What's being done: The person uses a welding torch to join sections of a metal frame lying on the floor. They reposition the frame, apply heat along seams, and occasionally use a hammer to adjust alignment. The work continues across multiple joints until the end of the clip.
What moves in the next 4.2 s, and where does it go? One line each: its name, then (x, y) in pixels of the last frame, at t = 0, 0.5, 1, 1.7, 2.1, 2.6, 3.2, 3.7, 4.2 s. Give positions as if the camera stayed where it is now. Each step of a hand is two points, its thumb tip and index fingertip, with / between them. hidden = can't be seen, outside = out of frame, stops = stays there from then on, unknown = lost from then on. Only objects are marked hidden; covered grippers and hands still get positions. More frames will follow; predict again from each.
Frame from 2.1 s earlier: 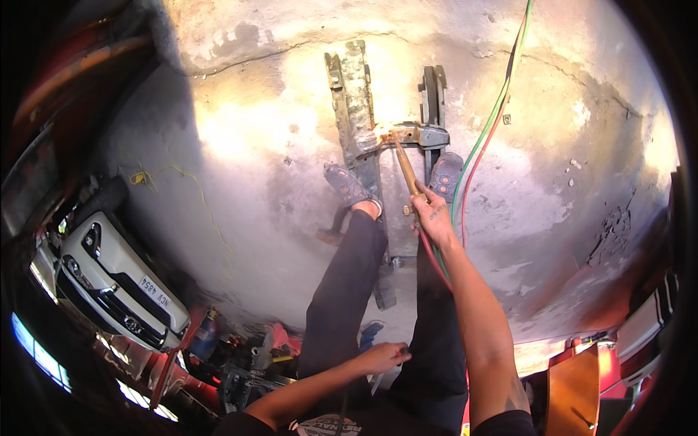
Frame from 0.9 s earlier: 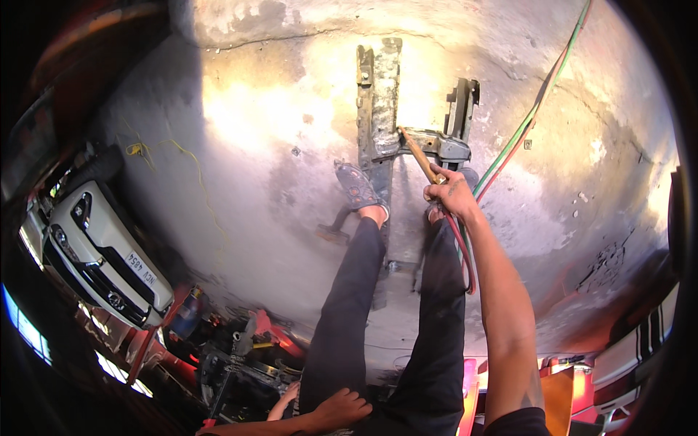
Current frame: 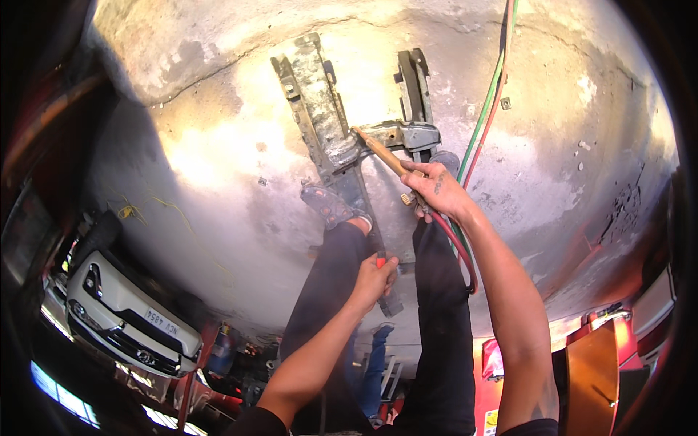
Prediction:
brass welding torch with hoses: (388, 158) (393, 162) (386, 140) (380, 130) (380, 143) (376, 155) (375, 159) stops
small red lighter: (381, 261) (357, 248) (373, 228) (378, 219) (387, 215) stops
left hand: (397, 258)/(399, 261) (374, 244)/(377, 248) (387, 220)/(388, 234) (391, 208)/(396, 220) (396, 204)/(408, 201) (395, 203)/(408, 197) (398, 204)/(405, 193) (397, 205)/(404, 196) (397, 205)/(409, 201)
right hand: (407, 181)/(403, 169) (410, 187)/(405, 170) (413, 165)/(402, 140) (411, 144)/(404, 126) (409, 167)/(402, 143) (401, 186)/(398, 158) (399, 194)/(395, 165) stops

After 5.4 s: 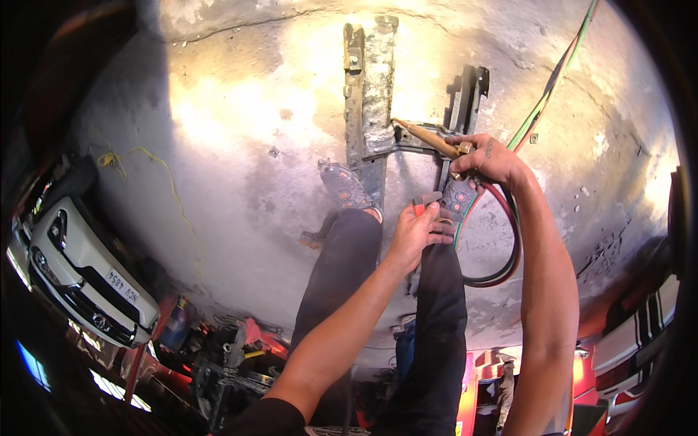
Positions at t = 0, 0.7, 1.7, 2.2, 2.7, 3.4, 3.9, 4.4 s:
right hand: (458, 169)/(450, 144) (462, 171)/(455, 145) (462, 191)/(453, 159) (459, 192)/(454, 163) (460, 182)/(450, 155) (469, 159)/(455, 138) (466, 166)/(455, 142) (461, 180)/(453, 153)

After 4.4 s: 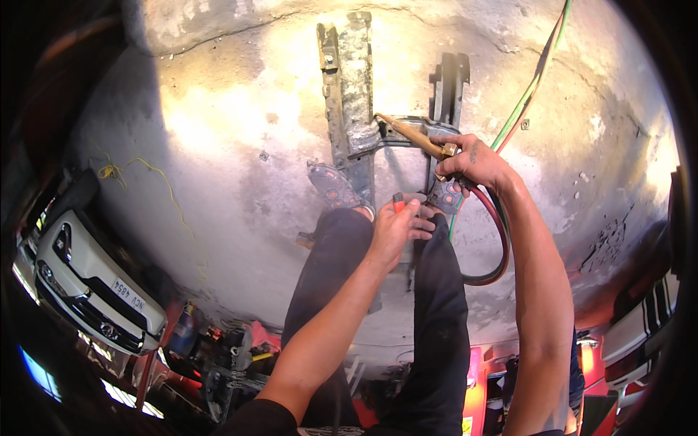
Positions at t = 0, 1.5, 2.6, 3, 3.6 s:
brass welding torch with hoses: (417, 138) (418, 169) stops
left hand: (415, 200)/(422, 204) (416, 205)/(423, 211) (417, 206)/(426, 217) stops
right hand: (444, 171)/(436, 144) (429, 208)/(432, 176) (430, 196)/(433, 182) stops

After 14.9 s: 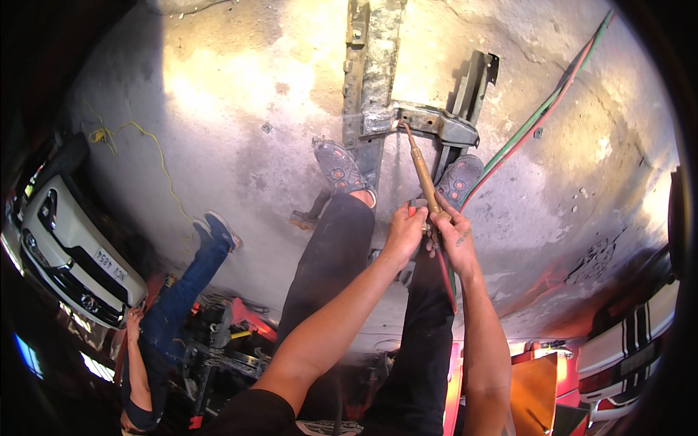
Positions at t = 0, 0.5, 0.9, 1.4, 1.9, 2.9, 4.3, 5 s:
brass welding torch with hoses: (423, 175) (424, 177) (421, 178) (423, 179) (426, 172) (480, 263) (464, 284) (429, 168)
small red lighter: (412, 210) (412, 210) (412, 211) (413, 213) (413, 211) (403, 200) (412, 195) (405, 194)
left hand: (424, 206)/(428, 213) (427, 209)/(432, 219) (425, 208)/(430, 217) (425, 212)/(431, 217) (427, 207)/(433, 215) (403, 175)/(410, 174) (404, 174)/(420, 196) (420, 193)/(416, 201)
right hand: (435, 215)/(436, 196) (436, 216)/(436, 198) (434, 216)/(435, 199) (433, 220)/(435, 201) (436, 213)/(437, 196) (507, 319)/(495, 286) (466, 369)/(480, 319) (441, 208)/(441, 194)

